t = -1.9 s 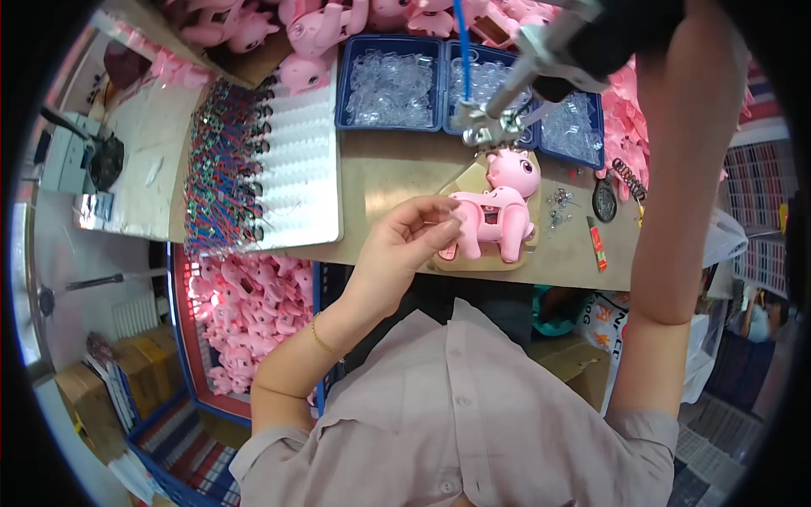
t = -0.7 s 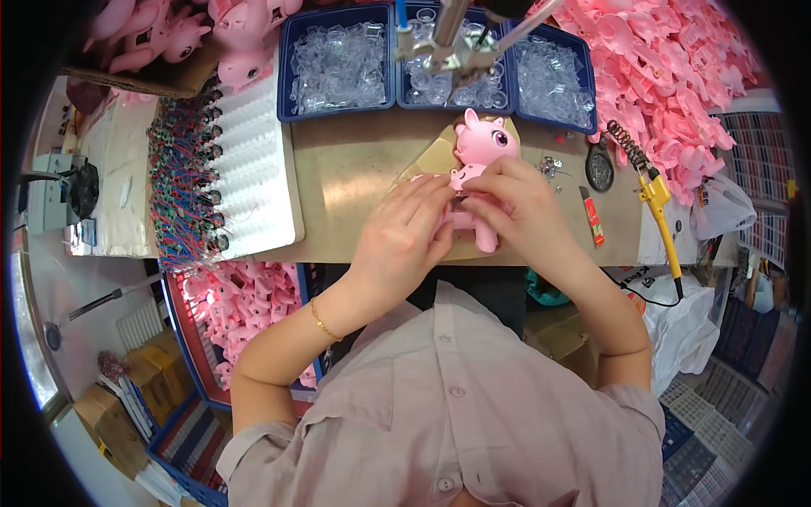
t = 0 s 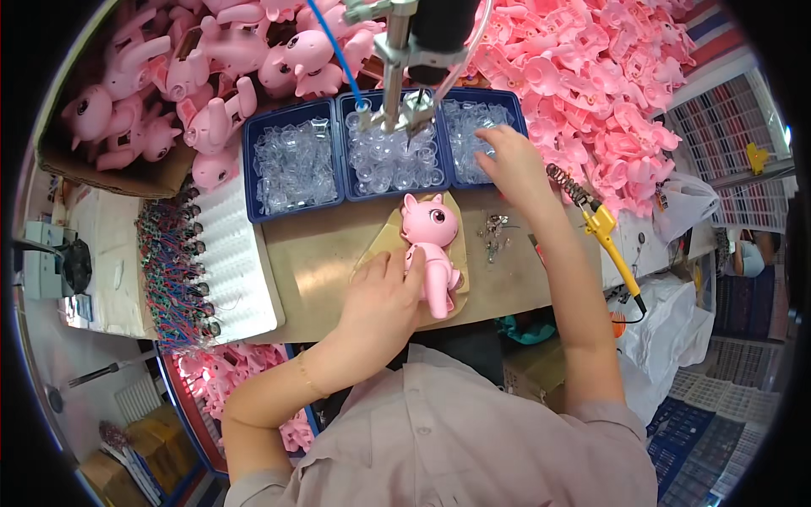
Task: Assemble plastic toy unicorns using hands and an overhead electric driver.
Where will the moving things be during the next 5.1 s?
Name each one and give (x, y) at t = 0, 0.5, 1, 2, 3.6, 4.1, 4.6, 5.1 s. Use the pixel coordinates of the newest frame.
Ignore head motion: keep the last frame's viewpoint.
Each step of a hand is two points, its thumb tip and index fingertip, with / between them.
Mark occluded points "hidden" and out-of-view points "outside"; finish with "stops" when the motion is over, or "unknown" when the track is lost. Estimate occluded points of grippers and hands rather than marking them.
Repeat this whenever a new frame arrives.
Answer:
pink toy unicorn: (427, 256) (375, 274) (379, 288) (361, 292) hidden hidden hidden hidden
pink toy unicorn: hidden hidden hidden hidden outside outside (357, 226) (424, 261)
black electric screwdriver: (431, 35) (431, 35) (431, 35) (431, 35) (577, 0) outside outside (559, 81)
small clear plastic insert: hidden hidden (485, 151) (378, 343) hidden hidden hidden hidden
left hand: (407, 302)/(414, 253) (343, 298)/(383, 265) (366, 317)/(382, 285) (392, 351)/(356, 286) outside outside (345, 209)/(382, 223) (410, 279)/(395, 233)
right hand: (474, 159)/(474, 150) (473, 148)/(471, 133) (487, 175)/(482, 167) (371, 349)/(363, 280) (520, 31)/outside outside outside outside

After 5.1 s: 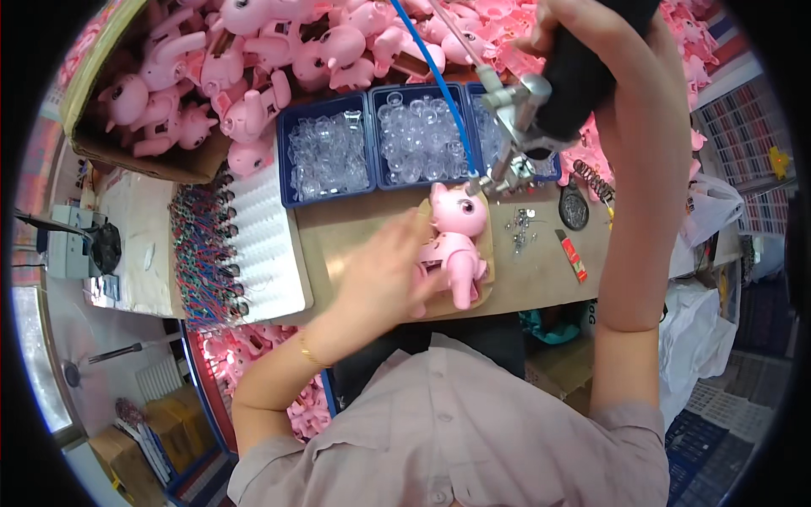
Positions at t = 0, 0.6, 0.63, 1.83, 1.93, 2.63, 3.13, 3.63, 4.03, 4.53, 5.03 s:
pink toy unicorn: (450, 250) (461, 244) (462, 244) (461, 255) (460, 256) (460, 260) (422, 263) (422, 263) (422, 263) (434, 263) (433, 258)
black electric screwdriver: (577, 76) (553, 84) (553, 83) (595, 120) (613, 127) (651, 204) (621, 96) (579, 116) (560, 72) (521, 116) (588, 137)
left hand: (436, 268)/(424, 223) (464, 250)/(460, 215) (464, 250)/(461, 215) (444, 249)/(454, 211) (442, 245)/(451, 207) (445, 246)/(459, 206) (350, 151)/(347, 145) (333, 124)/(332, 119) (331, 153)/(334, 139) (420, 338)/(423, 323) (418, 346)/(418, 338)
right hand: outside (505, 24)/(520, 5) (506, 30)/(519, 13) (571, 94)/(561, 76) (632, 79)/(593, 79) (588, 203)/(608, 118) (673, 16)/(612, 1) (485, 98)/(480, 54) outside/(489, 2) (376, 106)/(381, 144) (445, 73)/(432, 131)

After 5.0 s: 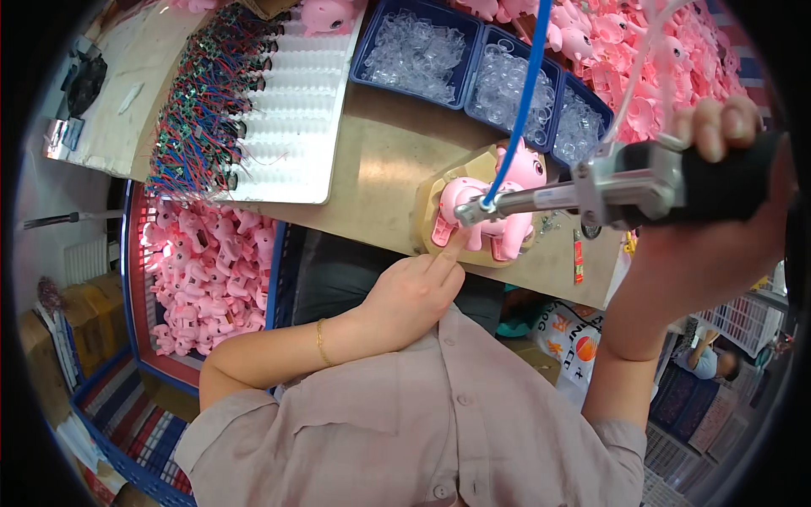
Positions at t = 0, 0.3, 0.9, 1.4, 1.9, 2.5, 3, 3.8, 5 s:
pink toy unicorn: (494, 203) (494, 206) (516, 204) (511, 200) (506, 196) (521, 204) (457, 194) (442, 219) hidden
black electric screwdriver: (710, 181) (676, 190) (616, 63) (601, 50) (587, 38) stops
small clear plastic insert: hidden hidden (482, 187) (493, 206) hidden hidden hidden hidden hidden
small clear plastic insert: hidden hidden hidden hidden hidden hidden (580, 195) (445, 276) hidden
left hand: (435, 290)/(444, 281) (444, 289)/(442, 285) (467, 186)/(472, 172) (482, 222)/(491, 178) (465, 238)/(481, 203) (502, 235)/(510, 176) (429, 205)/(453, 185) (443, 293)/(432, 203) (227, 277)/(224, 256)
right hand: (771, 143)/(730, 136) (713, 159)/(664, 151) unknown

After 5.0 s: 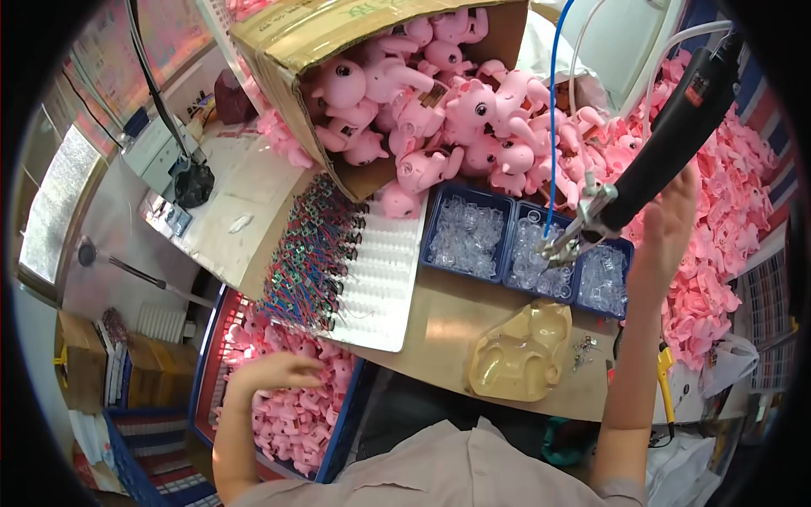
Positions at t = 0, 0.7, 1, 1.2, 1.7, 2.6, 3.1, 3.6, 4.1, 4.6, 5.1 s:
pink toy unicorn: hidden (536, 74) (516, 325) (514, 350) (557, 329) (541, 353) (542, 353) (539, 353) (537, 352) (544, 348) (540, 346)
black electric screwdriver: (661, 150) (714, 196) (700, 251) (684, 271) (669, 250) (651, 261) (641, 262) (667, 312) (674, 311) (688, 348) (696, 330)
left hand: (316, 387)/(314, 371) (548, 90)/(526, 35) (510, 334)/(489, 265) (492, 381)/(497, 356) (550, 359)/(560, 319) (541, 346)/(555, 318) (538, 350)/(554, 319) (533, 347)/(550, 318) (531, 343)/(548, 316) stops
right hand: (663, 198)/(683, 163) (694, 212)/(687, 177) (719, 195)/(717, 163) (703, 201)/(706, 172) (702, 173)/(696, 165) (668, 206)/(669, 198) (649, 206)/(657, 197) (692, 250)/(700, 240) (702, 250)/(700, 232) (704, 323)/(689, 310) (724, 310)/(709, 273)

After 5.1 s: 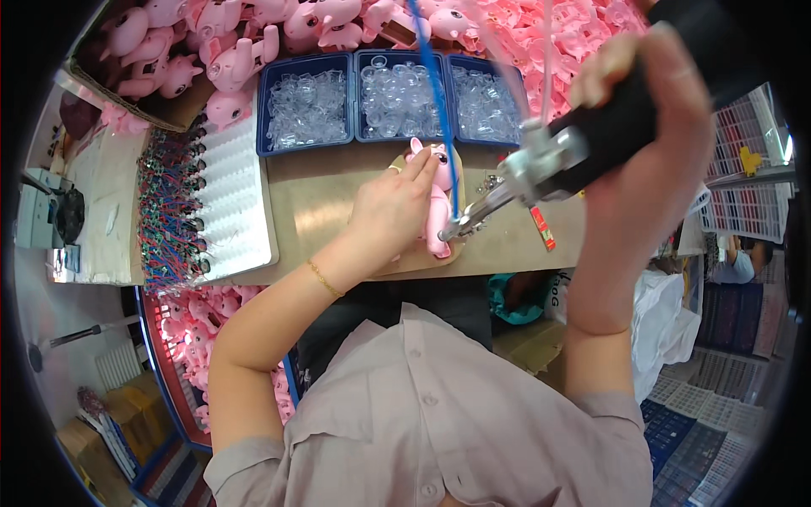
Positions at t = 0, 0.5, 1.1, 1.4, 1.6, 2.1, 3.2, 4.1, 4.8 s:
pink toy unicorn: (435, 203) (428, 224) (436, 226) (430, 208) (427, 207) (424, 208) (424, 208) (423, 212) (409, 215)
black electric screwdriver: (634, 112) (597, 77) (617, 95) (593, 128) (598, 123) (668, 83) (552, 29) (544, 32) (485, 70)
left hand: (418, 195)/(429, 161) (476, 212)/(450, 192) (467, 178)/(478, 160) (414, 230)/(411, 205) (413, 228)/(407, 208) (408, 215)/(401, 199) (349, 212)/(346, 193) (396, 295)/(394, 291) (401, 303)/(399, 297)
right hand: (672, 69)/(620, 23) outside (640, 5)/(630, 7) (622, 45)/(606, 24) (605, 64)/(594, 44) (715, 33)/outside outside unknown

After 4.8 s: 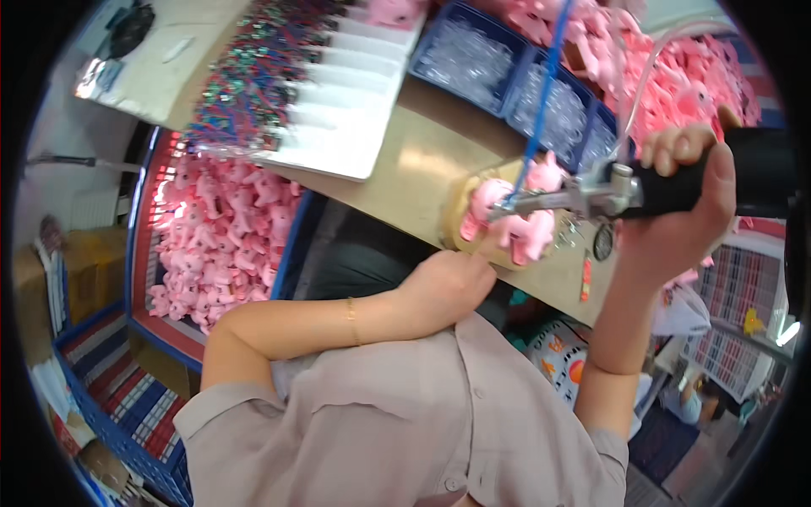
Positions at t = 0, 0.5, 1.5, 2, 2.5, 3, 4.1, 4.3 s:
pink toy unicorn: (513, 213) (537, 216) (537, 216) (544, 211) (547, 215) (518, 207) (511, 179) (513, 197)
black electric screwdriver: (691, 177) (701, 120) (633, 111) (596, 110) stops
small clear plastic insert: hidden hidden hidden hidden hidden (629, 164) (510, 223) (492, 250)
left hand: (468, 287)/(472, 281) (511, 218)/(520, 218) (551, 428)/(594, 394) (510, 227)/(528, 195) (508, 234)/(536, 200) (497, 214)/(508, 198) (490, 232)/(489, 182) (509, 267)/(488, 179)
right hand: (722, 165)/(696, 151) (730, 147)/(732, 138) (532, 220)/(533, 209) (532, 222)/(537, 206) (571, 203)/(572, 191) (626, 172)/(627, 166) (527, 216)/(544, 172) (507, 252)/(508, 184)

